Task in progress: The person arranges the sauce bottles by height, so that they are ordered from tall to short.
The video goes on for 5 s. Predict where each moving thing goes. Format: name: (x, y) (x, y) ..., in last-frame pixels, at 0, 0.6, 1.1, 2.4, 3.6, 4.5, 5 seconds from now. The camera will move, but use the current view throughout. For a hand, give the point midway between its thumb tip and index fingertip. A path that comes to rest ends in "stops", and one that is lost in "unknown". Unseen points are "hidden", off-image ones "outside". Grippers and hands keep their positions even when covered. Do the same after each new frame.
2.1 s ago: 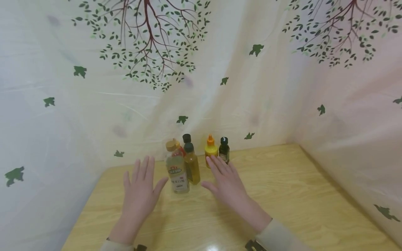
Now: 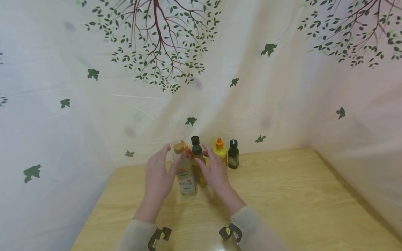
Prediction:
clear bottle with gold cap: (185, 174) (185, 174) (185, 173) (176, 173) (147, 165) stops
left hand: (175, 151) (176, 149) (181, 147) (170, 148) (136, 139) stops

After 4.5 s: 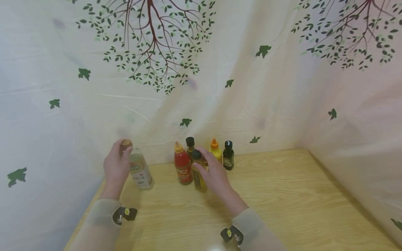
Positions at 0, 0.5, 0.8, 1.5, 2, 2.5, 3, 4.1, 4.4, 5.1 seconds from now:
left hand: (128, 142) (128, 143) (128, 142) (127, 138) (140, 135) (162, 139) (172, 143) (178, 147) stops

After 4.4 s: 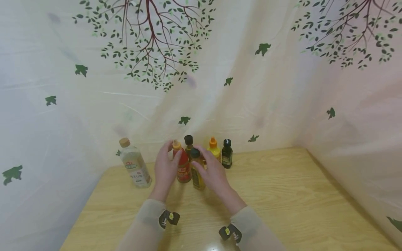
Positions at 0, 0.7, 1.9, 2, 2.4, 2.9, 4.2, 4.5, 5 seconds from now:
red sauce squeeze bottle: (183, 165) (183, 165) (166, 165) (165, 165) (160, 167) stops
left hand: (178, 145) (178, 145) (159, 146) (157, 146) (152, 148) stops

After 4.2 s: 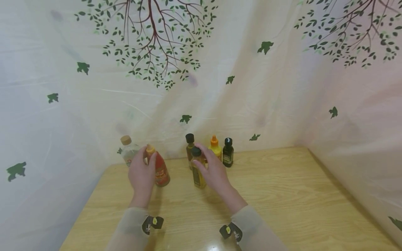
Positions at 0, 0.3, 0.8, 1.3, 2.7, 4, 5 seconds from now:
golden oil bottle with dark cap: (199, 170) (199, 170) (199, 170) (198, 170) (184, 168) (171, 164) (169, 166)
right hand: (195, 153) (195, 153) (195, 153) (194, 153) (182, 150) (167, 148) (166, 148)

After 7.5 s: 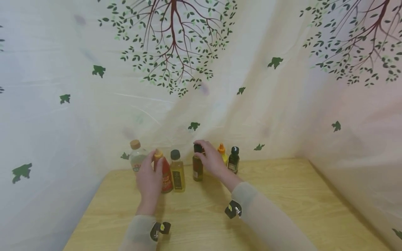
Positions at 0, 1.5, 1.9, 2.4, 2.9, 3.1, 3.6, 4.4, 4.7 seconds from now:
dark olive oil bottle with black cap: (198, 165) (193, 175) stops
right hand: (195, 147) (190, 157) (189, 158) (188, 158) (188, 157) (188, 157) (192, 153) (215, 143) (221, 143)

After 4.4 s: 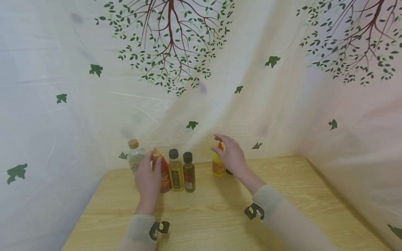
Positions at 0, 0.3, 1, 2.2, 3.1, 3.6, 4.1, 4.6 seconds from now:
yellow mustard bottle with orange cap: (218, 162) (218, 162) (218, 162) (218, 161) (218, 162) (217, 162) (212, 166) (206, 170)
right hand: (213, 142) (219, 142) (219, 145) (219, 147) (219, 149) (219, 150) (214, 152) (208, 154)

